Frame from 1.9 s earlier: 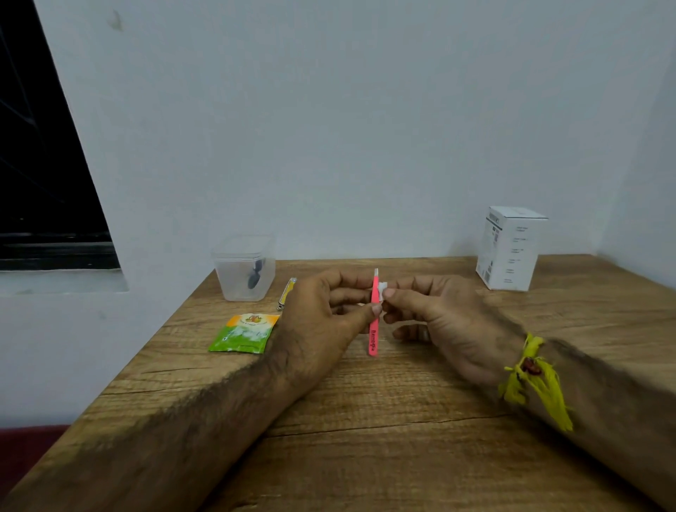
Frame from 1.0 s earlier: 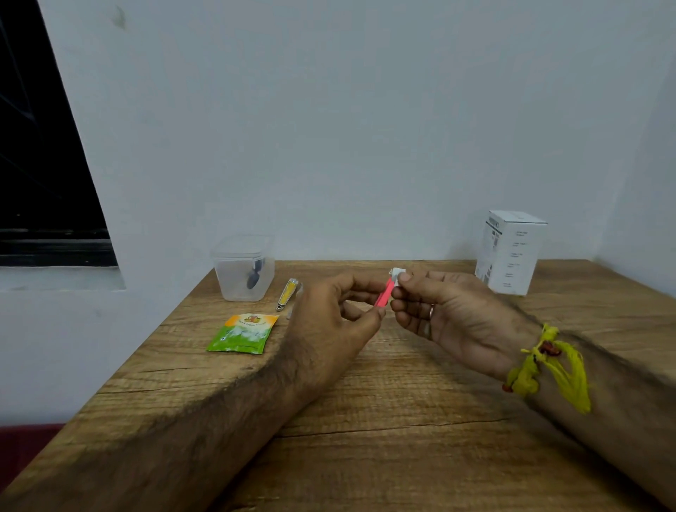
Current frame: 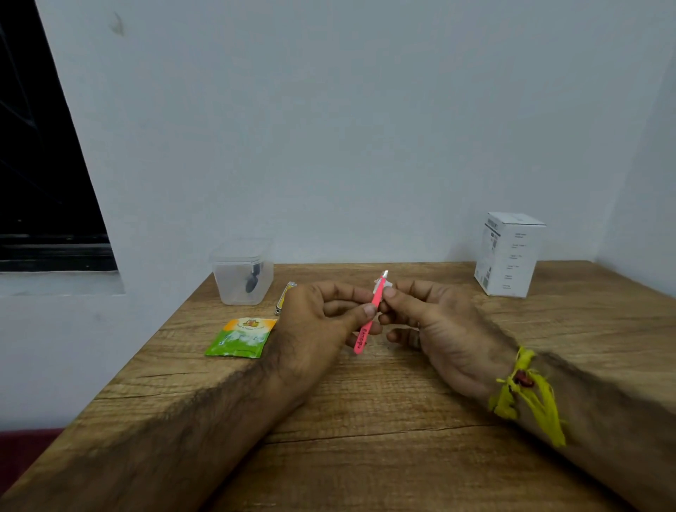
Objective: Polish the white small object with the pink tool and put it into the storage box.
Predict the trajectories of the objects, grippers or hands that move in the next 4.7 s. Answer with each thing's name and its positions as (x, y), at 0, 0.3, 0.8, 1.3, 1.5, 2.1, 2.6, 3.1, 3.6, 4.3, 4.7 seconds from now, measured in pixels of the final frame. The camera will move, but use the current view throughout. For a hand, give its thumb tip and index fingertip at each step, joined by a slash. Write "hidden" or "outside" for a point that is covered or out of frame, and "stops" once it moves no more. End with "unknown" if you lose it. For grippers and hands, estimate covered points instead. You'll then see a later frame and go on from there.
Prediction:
pink tweezers: (371, 312) (380, 309) (381, 311) (376, 305) (377, 303) (376, 305) (377, 303) (377, 307) (387, 307) (380, 310) (381, 311)
small white pad: (381, 285) (393, 275) (396, 273) (382, 286) (381, 293) (380, 294) (380, 294) (407, 276) (395, 279) stops
left hand: (375, 309)/(373, 300) (382, 314)/(379, 302) (381, 318)/(380, 306) (383, 325)/(374, 306) (384, 324)/(369, 300) (381, 335)/(369, 295) (384, 333)/(373, 296) (376, 323)/(374, 299) (386, 321)/(384, 309) (379, 325)/(380, 308) (384, 325)/(381, 300)
right hand: (383, 290)/(375, 295) (390, 283)/(385, 283) (393, 282)/(387, 284) (386, 292)/(379, 295) (381, 295)/(374, 300) (383, 297)/(375, 309) (383, 298)/(376, 305) (407, 280)/(402, 283) (398, 282)/(391, 283) (401, 284)/(396, 286) (397, 286)/(392, 288)

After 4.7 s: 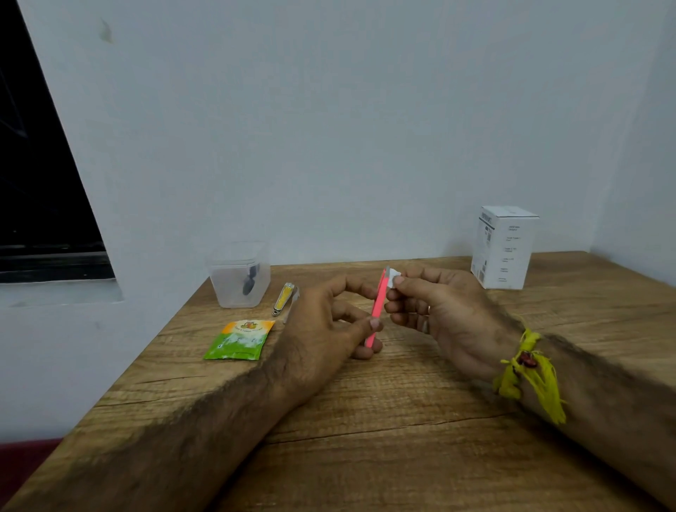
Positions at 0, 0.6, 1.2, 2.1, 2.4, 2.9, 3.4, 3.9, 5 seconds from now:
small white pad: (394, 278) (383, 277) (377, 286) (382, 281) (378, 284) (373, 288) (373, 293) (377, 293) (384, 283)
left hand: (380, 322)/(377, 298) (372, 320)/(375, 306) (372, 320)/(374, 308) (371, 321)/(373, 307) (372, 320)/(372, 306) (370, 320)/(368, 307) (368, 316)/(359, 297) (372, 316)/(362, 288) (373, 313)/(371, 283)
right hand: (393, 283)/(388, 285) (387, 282)/(378, 282) (381, 290)/(370, 289) (385, 281)/(375, 284) (382, 282)/(371, 284) (378, 289)/(369, 292) (376, 293)/(369, 301) (377, 296)/(369, 299) (382, 289)/(379, 290)

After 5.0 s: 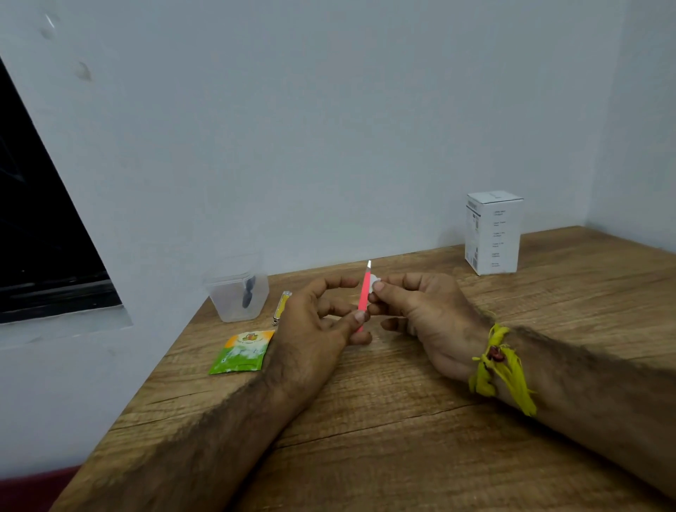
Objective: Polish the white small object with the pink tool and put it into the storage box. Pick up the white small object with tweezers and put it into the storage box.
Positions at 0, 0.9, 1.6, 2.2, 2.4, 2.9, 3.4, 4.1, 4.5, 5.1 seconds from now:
pink tweezers: (363, 298) (363, 298) (364, 302) (358, 302) (353, 296) (334, 282) (219, 239) (225, 278) (228, 300) (228, 300)
small white pad: (374, 283) (369, 308) (378, 283) (363, 303) (371, 282) (354, 244) (309, 265) (332, 256) (353, 252) (355, 252)
thin metal manicure tool: hidden hidden hidden hidden hidden hidden (313, 307) (313, 307) (319, 296) (326, 281)
left hand: (366, 313)/(361, 284) (365, 315)/(355, 291) (364, 317)/(359, 295) (363, 314)/(357, 308) (353, 308)/(347, 301) (324, 295)/(329, 287) (210, 254)/(207, 251) (266, 242)/(251, 236) (317, 300)/(300, 289) (315, 281)/(315, 286)
right hand: (372, 288)/(370, 290) (367, 306)/(367, 313) (380, 284)/(380, 290) (365, 301)/(362, 307) (370, 281)/(372, 290) (356, 245)/(352, 249) (310, 265)/(312, 270) (335, 256)/(335, 261) (355, 252)/(354, 257) (357, 252)/(356, 256)

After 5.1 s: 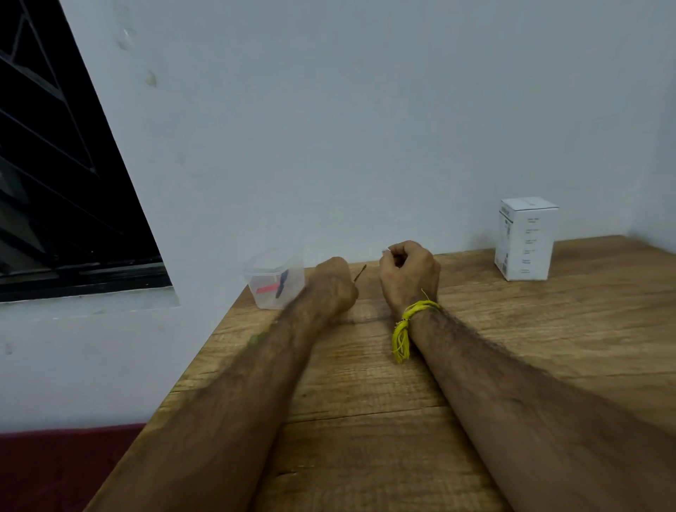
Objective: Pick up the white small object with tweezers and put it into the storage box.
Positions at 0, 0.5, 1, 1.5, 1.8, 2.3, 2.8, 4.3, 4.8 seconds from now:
small white pad: (386, 251) (390, 244) (381, 264) (375, 271) (372, 277) (371, 276) (372, 276) (369, 285) (368, 288)
thin metal manicure tool: (357, 277) (368, 284) (388, 294) (385, 297) (382, 299) (381, 296) (382, 297) (374, 293) (374, 294)
left hand: (346, 276)/(346, 281) (372, 302)/(370, 293) (388, 301)/(386, 299) (392, 301)/(384, 292) (389, 303)/(382, 293) (385, 303)/(381, 292) (389, 300)/(381, 292) (388, 306)/(373, 282) (387, 306)/(371, 279)
right hand: (388, 251)/(387, 255) (392, 244)/(390, 246) (381, 269)/(381, 270) (383, 274)/(380, 272) (379, 276)/(377, 276) (379, 278)/(377, 278) (380, 277)/(378, 278) (374, 285)/(370, 286) (377, 287)/(371, 288)

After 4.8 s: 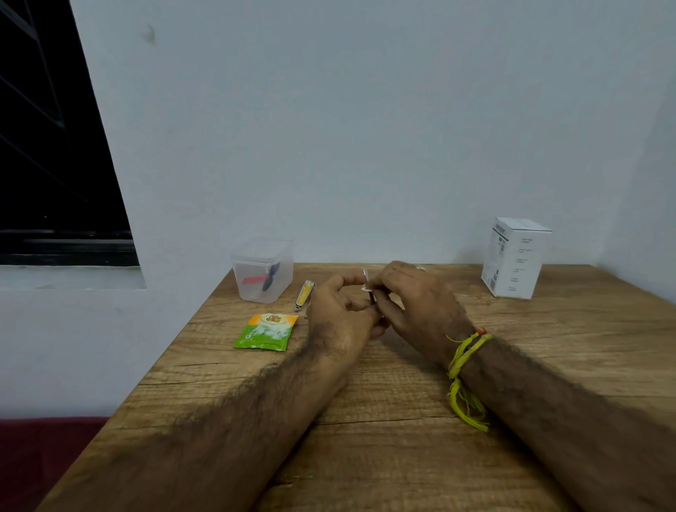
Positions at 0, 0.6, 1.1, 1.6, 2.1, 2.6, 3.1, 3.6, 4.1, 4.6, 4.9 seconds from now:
small white pad: (368, 289) (359, 296) (356, 301) (359, 297) (363, 302) (362, 312) (364, 317) (367, 321) (369, 326) (381, 295) (394, 279)
thin metal manicure tool: (372, 296) (358, 292) (357, 295) (359, 295) (361, 297) (360, 300) (360, 300) (360, 300) (360, 301) (362, 297) (383, 304)
left hand: (385, 309)/(371, 281) (354, 275)/(358, 285) (355, 279)/(354, 285) (352, 277)/(352, 285) (357, 279)/(355, 287) (354, 278)/(353, 284) (352, 279)/(351, 285) (350, 277)/(351, 283) (348, 277)/(349, 282) (355, 272)/(356, 280) (382, 290)/(385, 285)
right hand: (377, 289)/(370, 289) (372, 299)/(362, 296) (368, 304)/(354, 298) (369, 300)/(363, 297) (373, 306)/(370, 303) (373, 311)/(366, 310) (375, 317)/(368, 315) (377, 323)/(369, 323) (378, 330)/(373, 330) (385, 300)/(381, 298) (397, 285)/(396, 283)

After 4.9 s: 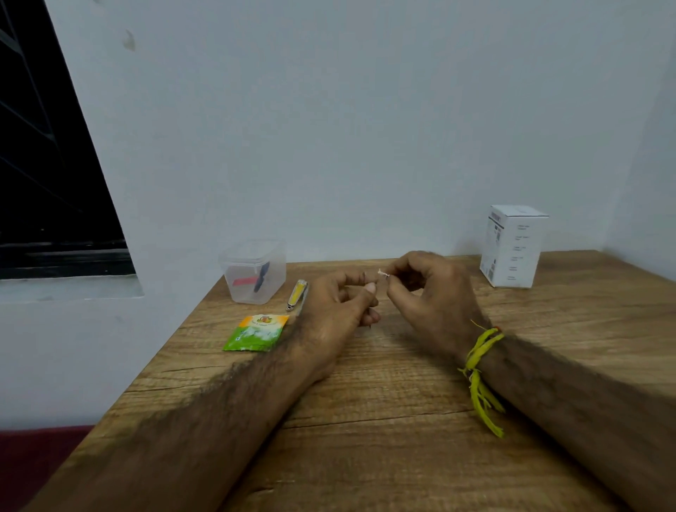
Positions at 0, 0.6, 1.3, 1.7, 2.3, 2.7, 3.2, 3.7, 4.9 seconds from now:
small white pad: (383, 273) (372, 279) (371, 283) (368, 284) (372, 278) (369, 283) (370, 287) (370, 291) (366, 298)
left hand: (372, 286)/(375, 280) (382, 306)/(384, 297) (380, 309)/(381, 301) (379, 309)/(380, 300) (381, 313)/(382, 302) (381, 308)/(381, 301) (382, 308)/(374, 296) (377, 308)/(370, 288) (372, 303)/(367, 283)
right hand: (387, 279)/(386, 277) (380, 282)/(376, 282) (378, 284)/(372, 284) (380, 284)/(372, 285) (382, 282)/(375, 278) (381, 285)/(375, 283) (382, 291)/(374, 287) (379, 290)/(369, 287) (374, 295)/(364, 295)

